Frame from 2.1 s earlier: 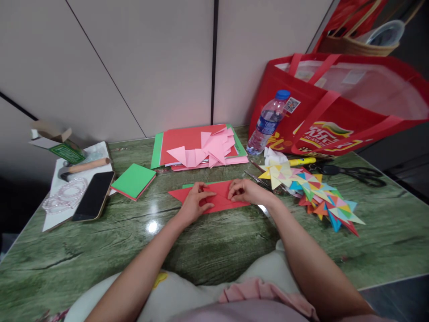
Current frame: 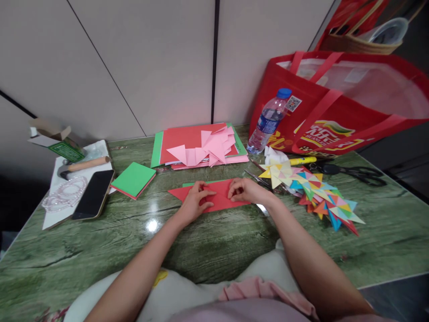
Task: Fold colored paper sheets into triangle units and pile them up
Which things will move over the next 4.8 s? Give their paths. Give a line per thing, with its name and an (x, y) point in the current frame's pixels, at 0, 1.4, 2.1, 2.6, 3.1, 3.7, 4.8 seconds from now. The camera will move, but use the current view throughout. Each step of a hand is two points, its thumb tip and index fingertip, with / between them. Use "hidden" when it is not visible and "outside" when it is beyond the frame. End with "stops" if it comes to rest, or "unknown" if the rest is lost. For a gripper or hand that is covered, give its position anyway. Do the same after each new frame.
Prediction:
red folded paper triangle unit: (205, 195) (200, 194) (200, 194) (199, 194) stops
left hand: (213, 205)/(217, 195) (217, 207)/(223, 205) (214, 210)/(219, 202) (212, 213)/(218, 205) (214, 218)/(216, 217) (216, 216)/(217, 212) (217, 221)/(220, 207)
right hand: (230, 201)/(229, 200) (223, 197)/(221, 197) (231, 203)/(232, 206) (222, 198)/(227, 206) (217, 193)/(220, 202) (208, 188)/(210, 195) (206, 192)/(211, 195)

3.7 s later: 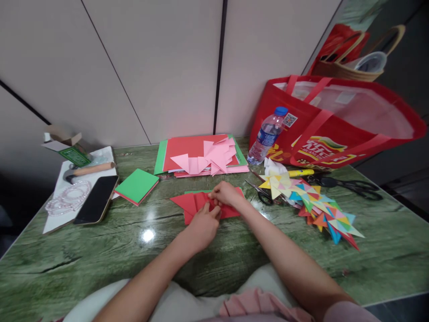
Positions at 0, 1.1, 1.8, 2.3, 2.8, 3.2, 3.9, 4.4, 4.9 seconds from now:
red folded paper triangle unit: (200, 202) (198, 202) (199, 201) (200, 200) (214, 161) (221, 161) stops
red rectangular paper sheet: (228, 210) (228, 210) (228, 210) (228, 210) (228, 210) (228, 210) (210, 212) (208, 214) (203, 216)
left hand: (217, 224)/(219, 221) (218, 230)/(222, 215) (217, 231)/(221, 215) (217, 225)/(220, 214) (217, 215)/(219, 208) (209, 221)/(209, 206) (207, 227)/(209, 208) (202, 224)/(205, 213) (202, 218)/(203, 222)
right hand: (210, 196)/(212, 203) (208, 200)/(213, 204) (231, 212)/(239, 217) (227, 213)/(228, 209) (234, 181)/(235, 178) (228, 188)/(228, 172) (218, 227)/(210, 203) (218, 226)/(210, 204) (222, 224)/(211, 203)

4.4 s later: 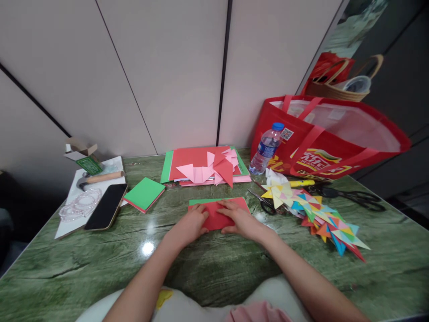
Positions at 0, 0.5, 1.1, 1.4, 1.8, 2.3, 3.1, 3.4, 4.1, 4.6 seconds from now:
red rectangular paper sheet: (215, 216) (211, 218) (215, 219) (216, 224) (205, 234) (207, 208) (207, 192) (208, 192) (206, 190) (207, 194)
left hand: (207, 232)/(210, 221) (207, 226)/(208, 230) (204, 218)/(204, 223) (200, 217)/(202, 224) (203, 219)/(203, 224) (202, 217)/(203, 219) (201, 225)/(198, 225) (202, 220)/(198, 220) (199, 212)/(197, 206) (198, 210)/(197, 209)
right hand: (223, 235)/(215, 212) (227, 232)/(216, 211) (276, 266)/(272, 269) (279, 267)/(272, 264) (223, 206)/(220, 215) (203, 222)/(202, 215) (205, 230)/(205, 222) (205, 231)/(205, 223) (205, 222)/(207, 220) (204, 215)/(208, 217)

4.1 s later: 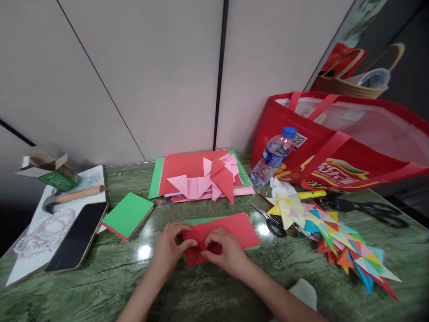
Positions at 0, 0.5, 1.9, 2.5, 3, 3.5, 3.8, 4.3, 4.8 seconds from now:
red rectangular paper sheet: (202, 240) (202, 243) (209, 248) stops
left hand: (194, 242)/(191, 233) (193, 240)/(192, 238) (199, 271)/(204, 252) (202, 274)/(208, 253) (205, 275)/(208, 252) (203, 279)/(204, 253) (203, 278)/(204, 253) (202, 275)/(203, 251) (201, 275)/(204, 251)
right hand: (203, 254)/(205, 251) (201, 248)/(206, 248) (210, 249)/(210, 241) (213, 243)/(215, 242) (213, 240)/(216, 239) (213, 239)/(219, 242) stops

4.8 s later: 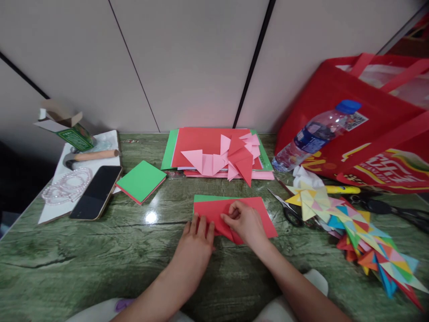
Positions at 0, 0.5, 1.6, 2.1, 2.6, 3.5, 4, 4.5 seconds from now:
left hand: (207, 244)/(212, 224) (209, 247)/(214, 223) (217, 260)/(216, 225) (212, 263)/(212, 225) (208, 265)/(210, 226) (211, 268)/(211, 225) (209, 267)/(211, 226) (210, 252)/(211, 221)

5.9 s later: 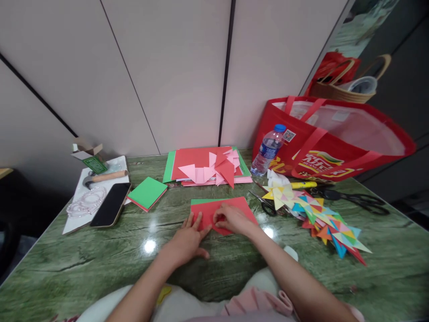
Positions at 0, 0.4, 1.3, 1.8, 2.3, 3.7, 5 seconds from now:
left hand: (206, 259)/(211, 227) (204, 221)/(203, 221) (203, 221)/(202, 220) (190, 212)/(190, 212) (195, 217)/(193, 213) (200, 219)/(195, 216) (192, 204)/(195, 202)
right hand: (218, 225)/(215, 223) (217, 227)/(215, 225) (217, 227)/(215, 225) (217, 228)/(216, 226) (217, 227)/(216, 225) (223, 233)/(217, 234) unknown

